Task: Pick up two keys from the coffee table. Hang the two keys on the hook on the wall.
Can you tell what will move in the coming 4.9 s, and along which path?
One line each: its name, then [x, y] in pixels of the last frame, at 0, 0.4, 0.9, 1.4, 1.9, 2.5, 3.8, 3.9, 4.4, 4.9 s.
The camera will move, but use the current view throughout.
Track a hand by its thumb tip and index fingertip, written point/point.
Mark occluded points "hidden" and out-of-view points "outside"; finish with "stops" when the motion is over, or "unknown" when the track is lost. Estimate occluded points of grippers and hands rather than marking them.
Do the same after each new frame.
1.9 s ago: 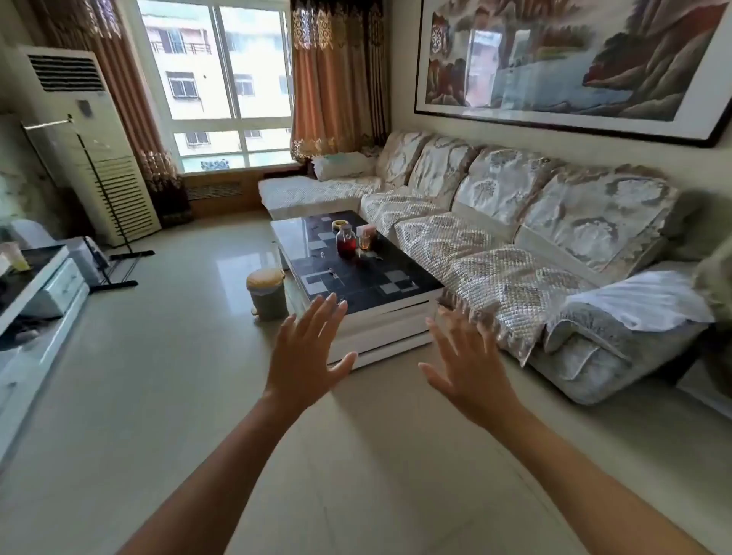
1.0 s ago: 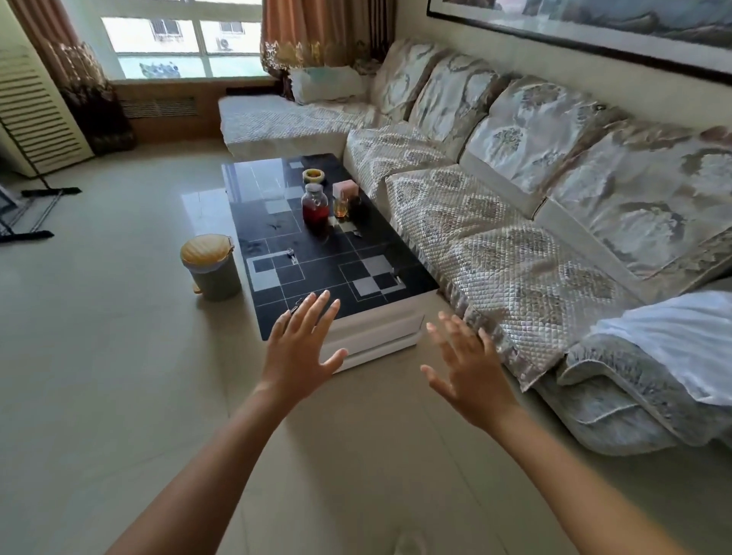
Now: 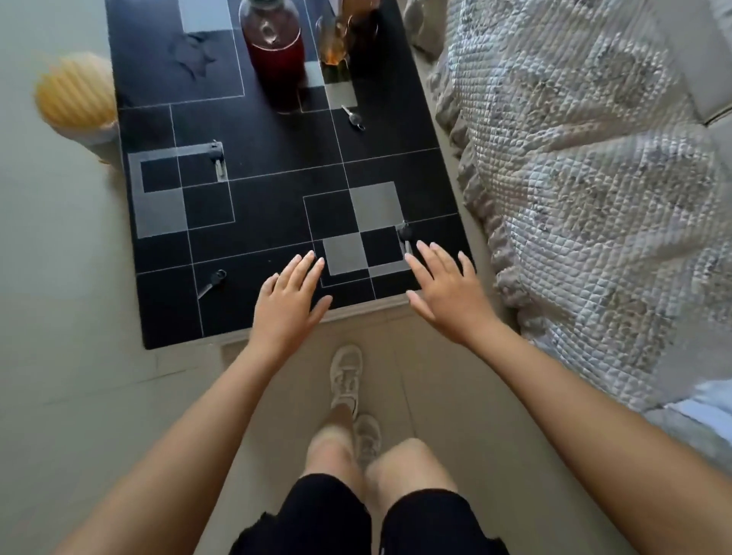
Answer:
black-headed key with ring: [405, 236] [405, 236] [361, 253] [350, 260] [348, 265] [355, 266] [363, 215] [385, 191] outside outside
black-headed key with ring: [215, 280] [215, 280] [215, 280] [215, 280] [215, 280] [265, 257] [319, 195] [337, 157] outside hidden
left hand: [328, 293]/[317, 256] [337, 267]/[328, 242] [335, 273]/[323, 253] [300, 276]/[287, 257] [265, 287]/[238, 274] [267, 262]/[258, 245] [325, 197]/[315, 183] [345, 161]/[332, 143] outside unknown
right hand: [411, 293]/[415, 256] [398, 256]/[402, 231] [363, 274]/[360, 252] [344, 261]/[344, 243] [338, 262]/[337, 242] [347, 262]/[345, 251] [353, 208]/[352, 182] [379, 181]/[379, 147] outside unknown

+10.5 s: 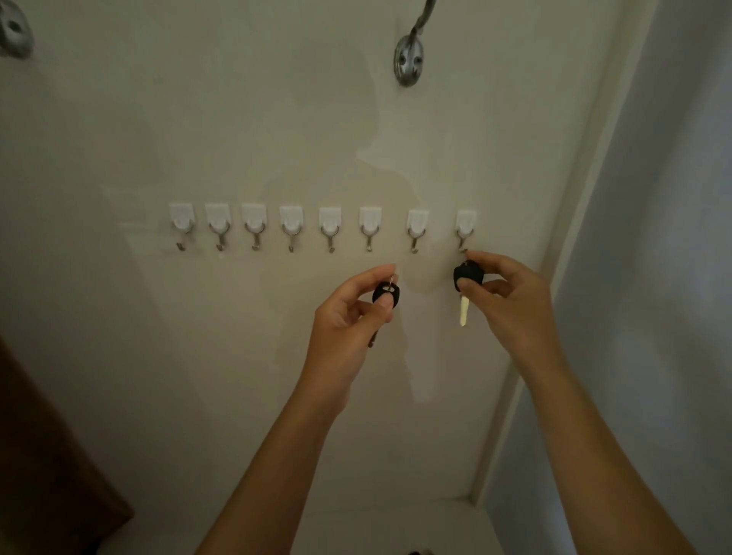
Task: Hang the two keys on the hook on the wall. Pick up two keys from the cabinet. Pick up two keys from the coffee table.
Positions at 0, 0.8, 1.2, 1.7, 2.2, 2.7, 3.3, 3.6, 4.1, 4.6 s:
black-headed key with ring: [467, 280] [446, 285] [446, 285] [446, 285] [446, 285] [446, 285] hidden hidden hidden hidden
black-headed key with ring: [385, 296] [385, 261] [380, 272] [390, 274] [390, 274] hidden hidden hidden hidden hidden
left hand: [390, 297]/[394, 265] [412, 262]/[411, 234] [412, 271]/[410, 245] [396, 381]/[387, 354] [380, 546]/[367, 519] outside outside unknown
right hand: [461, 279]/[466, 250] [476, 330]/[474, 323] [472, 336]/[471, 330] [465, 368]/[455, 353] [429, 536]/[422, 516] outside outside unknown

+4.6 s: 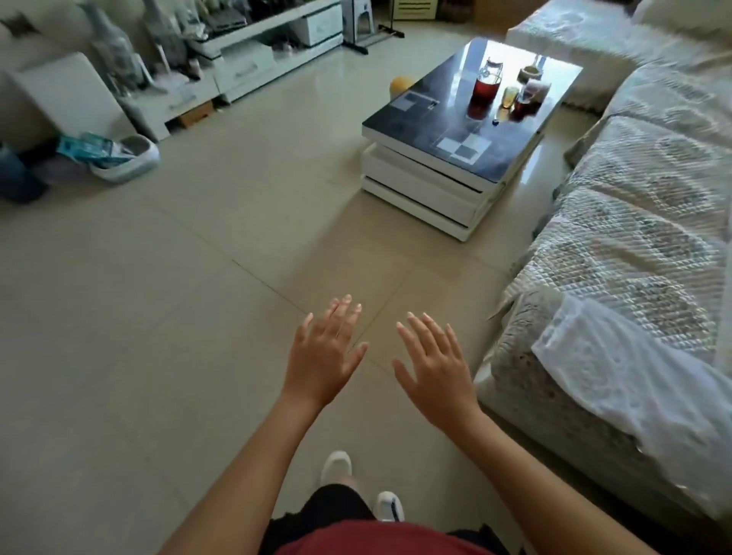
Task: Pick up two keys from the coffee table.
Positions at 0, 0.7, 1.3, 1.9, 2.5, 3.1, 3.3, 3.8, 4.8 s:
black-headed key with ring: hidden [434, 103] [434, 103] [434, 103] [437, 100] [464, 111] stops
left hand: [363, 346]/[353, 312] [356, 166]/[355, 152] [399, 84]/[397, 77] [423, 69]/[423, 61] [438, 103]/[437, 97] [462, 112]/[464, 106] [466, 115]/[469, 108] [465, 116]/[468, 109] [472, 105]/[473, 102]
right hand: [397, 360]/[403, 330] [380, 177]/[392, 167] [425, 93]/[433, 89] [447, 69]/[454, 69] [446, 115]/[453, 111] [469, 117]/[478, 114] [481, 120]/[492, 118] [486, 122]/[491, 118] [485, 115]/[490, 114]

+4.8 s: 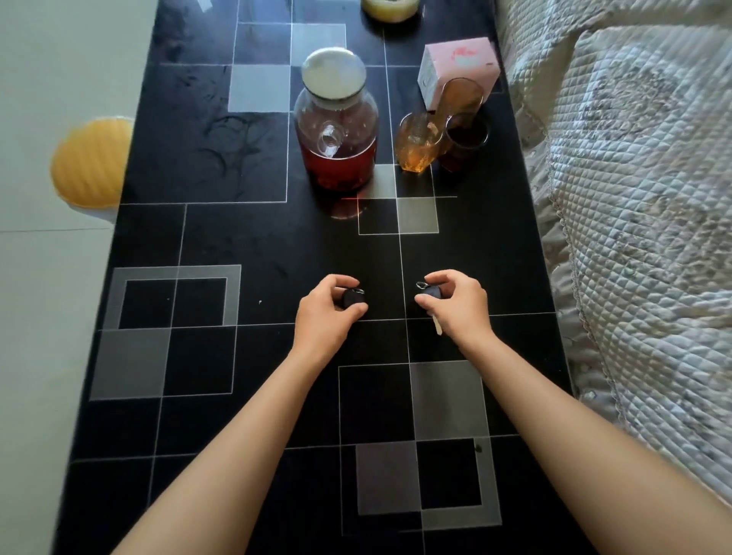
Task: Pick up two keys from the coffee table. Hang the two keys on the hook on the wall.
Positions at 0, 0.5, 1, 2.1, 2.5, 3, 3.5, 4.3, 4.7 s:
black-headed key with ring: [352, 299] [532, 103] hidden hidden hidden hidden hidden hidden hidden
black-headed key with ring: [431, 295] [688, 208] hidden hidden hidden hidden hidden hidden hidden
left hand: [366, 305]/[358, 281] [651, 197]/outside unknown
right hand: [417, 297]/[424, 278] [697, 218]/[731, 87] unknown

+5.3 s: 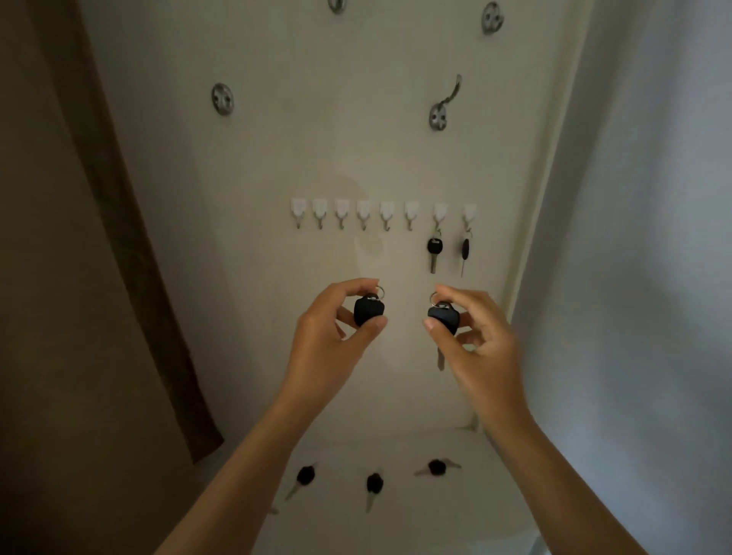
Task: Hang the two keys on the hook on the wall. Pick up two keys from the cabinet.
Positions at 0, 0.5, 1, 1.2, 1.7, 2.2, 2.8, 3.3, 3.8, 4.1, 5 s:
black-headed key with ring: [368, 310] [384, 249] [379, 245] [377, 248] [379, 248] [376, 252] [381, 258] [381, 258] [381, 258] [381, 258] hidden
black-headed key with ring: [443, 319] [425, 263] [422, 257] [422, 254] [424, 253] [418, 244] [407, 252] [409, 259] [409, 259] [409, 259] hidden
black-headed key with ring: [437, 468] [437, 468] [437, 468] [437, 468] [437, 468] [437, 468] [437, 468] [437, 468] [437, 468] [437, 468] [412, 479]
left hand: [381, 316]/[379, 285] [397, 244]/[396, 224] [393, 238]/[389, 218] [392, 241]/[386, 219] [390, 241]/[386, 215] [389, 249]/[381, 225] [375, 258]/[368, 241] [364, 329]/[358, 309] [375, 426]/[372, 409] [377, 468]/[372, 454] [388, 504]/[374, 493]
right hand: [427, 321]/[433, 290] [416, 258]/[421, 236] [414, 253]/[419, 233] [415, 250]/[420, 229] [417, 249]/[423, 227] [412, 239]/[416, 218] [403, 247]/[410, 225] [410, 316]/[410, 302] [428, 416]/[427, 405] [445, 447]/[442, 448] [431, 488]/[415, 478]

